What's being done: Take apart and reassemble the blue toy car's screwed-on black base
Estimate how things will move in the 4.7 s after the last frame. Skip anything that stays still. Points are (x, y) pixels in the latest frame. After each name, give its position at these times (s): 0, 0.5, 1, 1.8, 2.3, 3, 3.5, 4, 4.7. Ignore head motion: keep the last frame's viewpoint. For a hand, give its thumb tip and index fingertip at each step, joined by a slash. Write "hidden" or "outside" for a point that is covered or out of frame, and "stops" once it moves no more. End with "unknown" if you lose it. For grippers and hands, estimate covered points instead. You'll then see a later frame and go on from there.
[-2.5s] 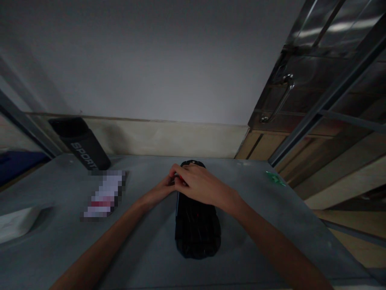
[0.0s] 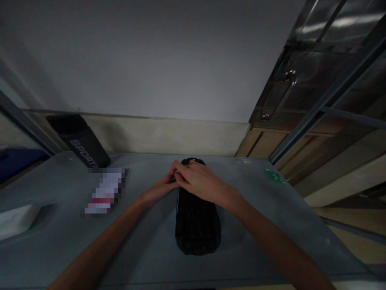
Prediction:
small red-handled screwdriver: (177, 173) (181, 177) (197, 179) (215, 182) (215, 178) (216, 184) stops
left hand: (182, 184)/(185, 173) (184, 183)/(185, 172) (183, 182)/(184, 171) (185, 181)/(184, 166) (173, 174)/(174, 166) (173, 183)/(168, 187) stops
right hand: (174, 177)/(171, 176) (175, 178)/(172, 176) (175, 175)/(171, 176) (211, 184)/(209, 183) (211, 179)/(209, 176) (212, 175)/(210, 177) stops

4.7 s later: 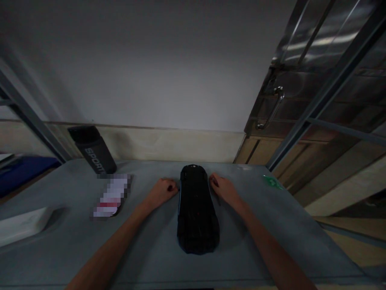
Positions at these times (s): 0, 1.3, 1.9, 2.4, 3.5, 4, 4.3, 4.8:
small red-handled screwdriver: (215, 189) (215, 189) (214, 188) (215, 189) (216, 188) (215, 189) (215, 187) (218, 177)
left hand: (174, 189)/(170, 193) (174, 189)/(170, 193) (174, 189)/(171, 194) (175, 189)/(170, 193) (175, 189)/(171, 194) (175, 189)/(171, 194) (176, 186)/(174, 189) (177, 181)/(177, 176)
right hand: (211, 181)/(209, 182) (211, 181)/(209, 181) (211, 181)/(209, 181) (211, 181)/(209, 182) (211, 182)/(209, 182) (210, 183)/(208, 182) (212, 187)/(209, 183) (215, 175)/(214, 170)

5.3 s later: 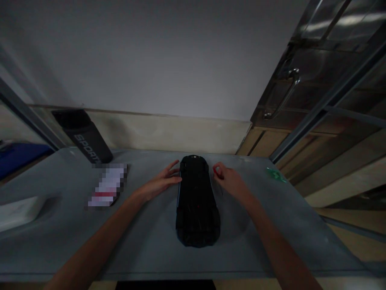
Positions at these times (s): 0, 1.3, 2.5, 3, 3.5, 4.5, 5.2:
black toy car base: (197, 200) (197, 200) (239, 197) (234, 198) stops
blue toy car body: hidden (180, 203) (196, 203) stops
small red-handled screwdriver: (218, 176) (220, 189) hidden hidden hidden hidden hidden
right hand: (216, 176)/(213, 172) (194, 159)/(191, 154) (242, 180)/(235, 176) (236, 184)/(229, 175) (232, 182)/(227, 177) stops

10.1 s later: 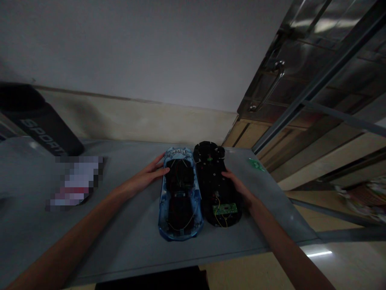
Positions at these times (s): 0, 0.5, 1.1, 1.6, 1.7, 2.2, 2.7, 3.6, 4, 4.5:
black toy car base: (217, 184) (216, 184) (217, 184) (227, 185) (230, 187) (224, 188) (185, 188) (183, 195) stops
blue toy car body: (180, 193) (180, 193) (180, 193) (180, 192) (181, 193) (182, 192) (175, 197) (165, 206) hidden hidden
right hand: (219, 173)/(212, 166) (218, 173)/(212, 165) (219, 173)/(211, 167) (231, 172)/(225, 174) (234, 172)/(220, 172) (238, 169)/(209, 172) (167, 167)/(189, 144) (161, 177)/(180, 158) (190, 168)/(181, 162) (200, 179)/(201, 181)

